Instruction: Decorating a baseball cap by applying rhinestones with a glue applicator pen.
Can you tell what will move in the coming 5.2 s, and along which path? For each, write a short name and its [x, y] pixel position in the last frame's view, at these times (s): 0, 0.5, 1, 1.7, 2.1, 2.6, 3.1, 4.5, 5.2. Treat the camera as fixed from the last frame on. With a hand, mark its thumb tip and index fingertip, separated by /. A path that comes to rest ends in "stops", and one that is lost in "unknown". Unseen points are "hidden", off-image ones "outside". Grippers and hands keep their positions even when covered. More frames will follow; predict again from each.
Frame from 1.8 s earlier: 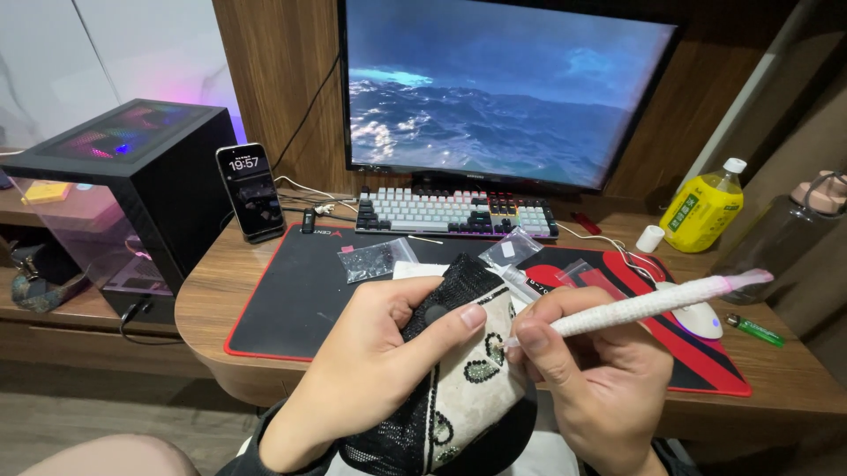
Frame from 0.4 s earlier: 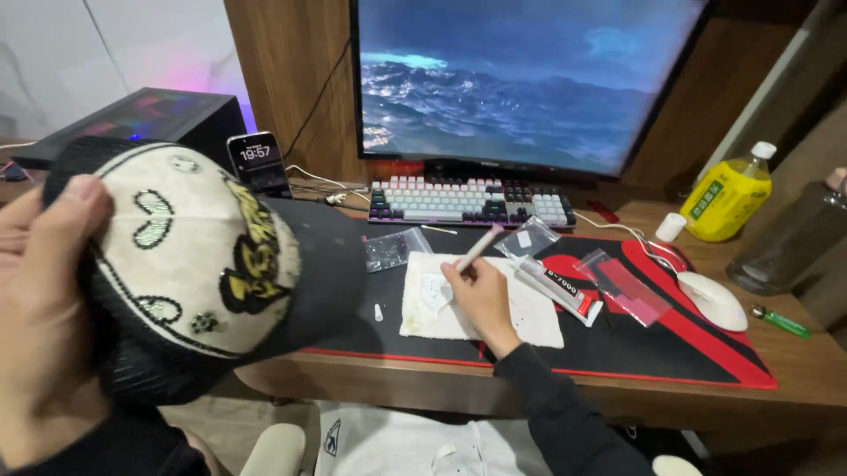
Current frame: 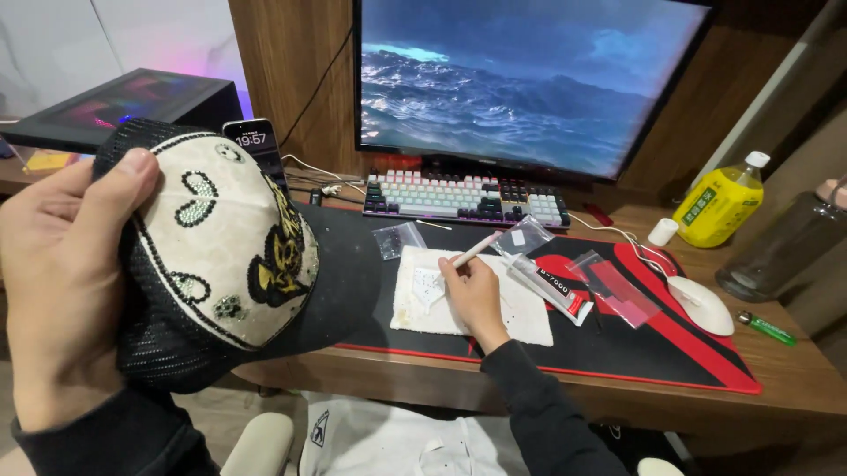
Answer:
black and cream baseball cap: [232, 258] [244, 260] [248, 260] [318, 279] [456, 334] [475, 362] [473, 361] [466, 353] [465, 355]
white and pink applicator pen: [467, 257] [465, 255] [463, 254] [519, 231] [657, 279] [711, 348] [707, 369] [695, 379] [687, 368]
left hand: [144, 156]/[145, 209] [162, 160]/[166, 210] [169, 163]/[189, 187] [305, 196]/[321, 202] [473, 260]/[447, 300] [502, 296]/[464, 335] [499, 292]/[443, 334] [496, 287]/[434, 327] [495, 286]/[444, 327]
right hand: [443, 260]/[443, 269] [444, 257]/[445, 270] [442, 258]/[443, 270] [488, 228]/[483, 235] [575, 272]/[560, 293] [580, 322]/[579, 330] [572, 332]/[575, 335] [556, 332]/[555, 335] [553, 326]/[555, 330]

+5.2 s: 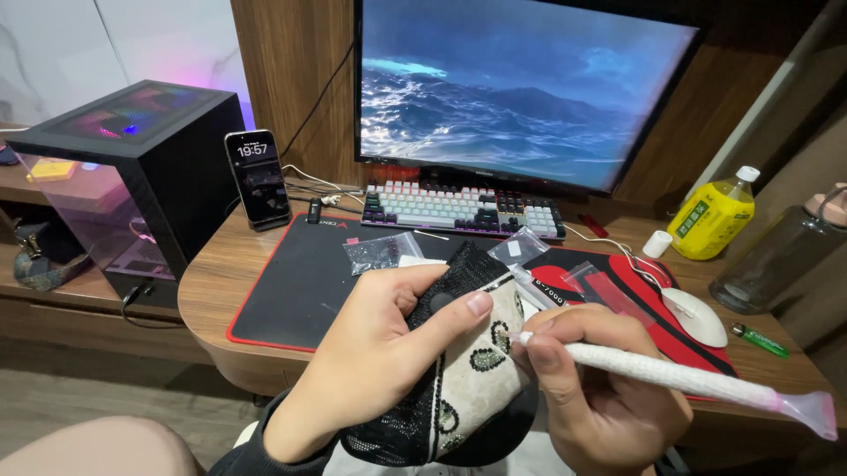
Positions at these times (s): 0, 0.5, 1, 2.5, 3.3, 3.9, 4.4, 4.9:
black and cream baseball cap: [457, 362] [438, 382] [416, 394] [292, 310] [262, 311] [266, 319] [272, 320] [283, 325]
white and pink applicator pen: [668, 376] [684, 302] [627, 263] [474, 268] [461, 264] [456, 265] [456, 263] [462, 261]
left hand: [486, 296]/[437, 335] [473, 299]/[428, 319] [462, 320]/[425, 339] [239, 251]/[267, 244] [205, 249]/[231, 246] [223, 257]/[242, 260] [234, 256]/[253, 262] [249, 261]/[270, 262]
right hand: [541, 335]/[544, 338] [594, 282]/[588, 289] [562, 252]/[558, 259] [451, 270]/[452, 275] [438, 270]/[440, 277] stops

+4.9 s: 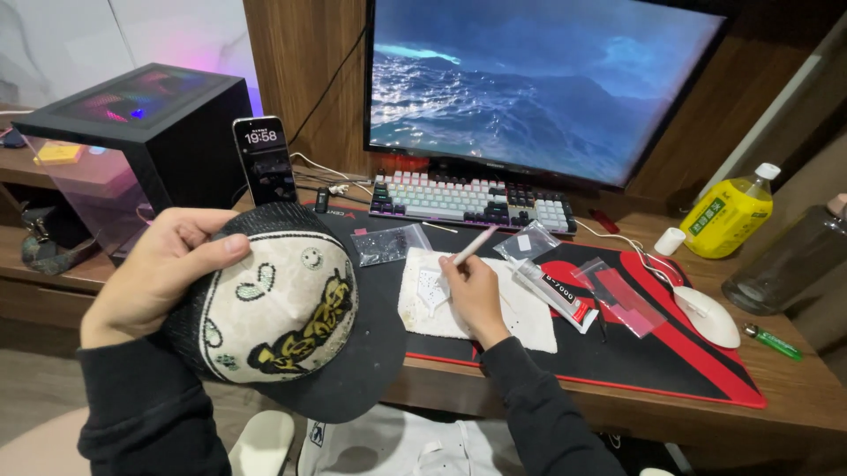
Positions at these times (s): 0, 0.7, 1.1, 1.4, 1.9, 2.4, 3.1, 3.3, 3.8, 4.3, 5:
black and cream baseball cap: [285, 311] [468, 347] [477, 358] [475, 354] stops
white and pink applicator pen: [467, 251] [669, 289] [714, 362] [707, 370] [705, 372] [704, 371] [706, 374] [706, 374] [705, 356] [701, 349] [702, 359]
left hand: [250, 245]/[271, 246] [491, 281]/[472, 312] [501, 296]/[507, 315] [501, 297]/[495, 323] [500, 294]/[484, 328] [502, 292]/[481, 327] [501, 292]/[482, 324] [501, 292]/[490, 321] [504, 293]/[503, 316] [505, 293]/[493, 323] [503, 292]/[484, 326]
right hand: [444, 259]/[443, 267] [578, 291]/[555, 306] [593, 346]/[574, 334] [582, 347]/[565, 333] [577, 345]/[561, 331] [570, 343]/[556, 334] [564, 339]/[553, 335] [566, 342]/[556, 335] [576, 336]/[563, 333] [578, 331]/[563, 329] [566, 333]/[556, 334]

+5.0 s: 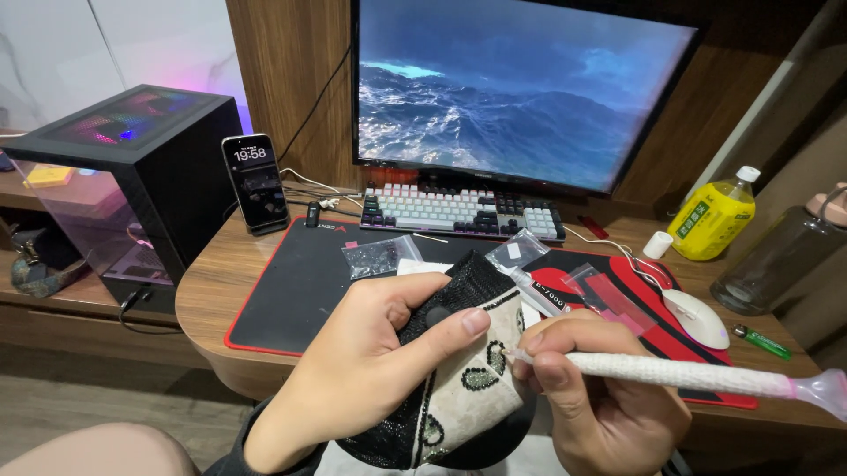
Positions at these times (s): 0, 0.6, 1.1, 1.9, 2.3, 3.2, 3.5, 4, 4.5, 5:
white and pink applicator pen: [675, 374] [628, 320] [618, 319] [614, 317] [638, 320] [632, 324] [634, 330] [638, 333] [633, 326] [642, 341]
left hand: [483, 312]/[467, 346] [491, 310]/[468, 344] [500, 326]/[437, 355] [494, 322]/[455, 349] [484, 306]/[487, 329] [479, 305]/[487, 326] [479, 306]/[484, 331] [480, 307]/[491, 322] stops
right hand: [545, 352]/[537, 352] [565, 324]/[554, 323] [565, 333]/[552, 324] [564, 331]/[551, 324] [562, 324]/[551, 335] [543, 331]/[539, 336] [546, 336]/[542, 338] [543, 337]/[545, 341] [557, 326]/[547, 327] [547, 342]/[545, 344]

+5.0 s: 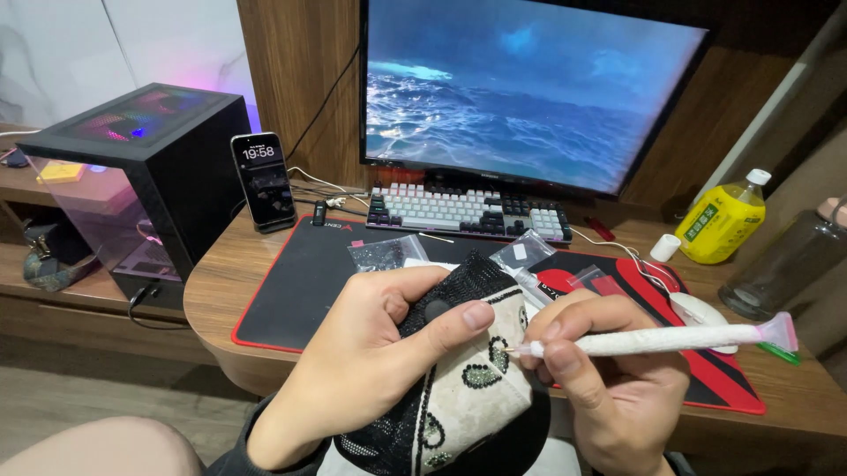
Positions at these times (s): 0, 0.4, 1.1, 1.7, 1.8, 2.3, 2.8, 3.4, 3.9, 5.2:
black and cream baseball cap: [458, 372] [458, 371] [423, 345] [227, 259] [230, 261] [237, 263] [242, 264] [241, 265] [256, 268] [477, 361]
white and pink applicator pen: [651, 341] [654, 345] [650, 270] [465, 259] [465, 259] [467, 262] [461, 262] [460, 261] [474, 258] [695, 366]
left hand: [487, 306]/[497, 319] [487, 305]/[493, 323] [433, 272]/[417, 302] [148, 172]/[166, 177] [156, 173]/[177, 178] [178, 177]/[193, 198] [187, 178]/[203, 198] [185, 178]/[206, 189] [211, 184]/[218, 212] [506, 310]/[445, 347]
right hand: [555, 341]/[553, 344] [549, 338]/[552, 342] [588, 254]/[584, 266] [441, 267]/[443, 274] [442, 267]/[444, 276] [442, 267]/[443, 279] [438, 267]/[439, 276] [437, 268]/[439, 277] [447, 261]/[445, 268] [569, 332]/[562, 353]

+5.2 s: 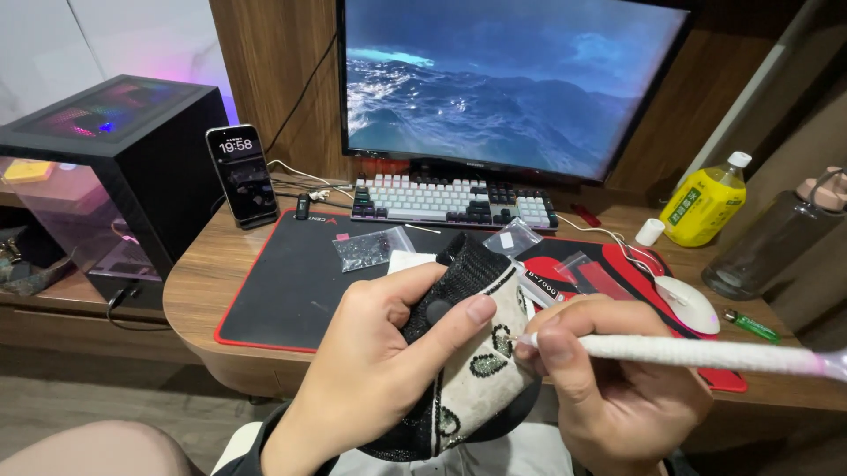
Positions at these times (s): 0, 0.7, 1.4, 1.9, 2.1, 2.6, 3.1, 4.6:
black and cream baseball cap: [459, 354] [458, 351] [456, 346] [458, 351] [457, 351] [455, 352] [455, 375] [458, 377]
white and pink applicator pen: [678, 352] [673, 362] [675, 358] [675, 346] [673, 347] [673, 342] [661, 309] [675, 306]
left hand: [488, 301]/[426, 341] [488, 300]/[419, 337] [489, 299]/[423, 338] [489, 299]/[430, 339] [488, 299]/[430, 338] [487, 298]/[431, 337] [484, 290]/[469, 330] [487, 295]/[483, 330]
right hand: [552, 321]/[545, 343] [544, 322]/[543, 336] [530, 318]/[536, 329] [549, 312]/[548, 332] [544, 316]/[542, 332] [545, 311]/[544, 330] [538, 303]/[539, 319] [568, 300]/[561, 314]

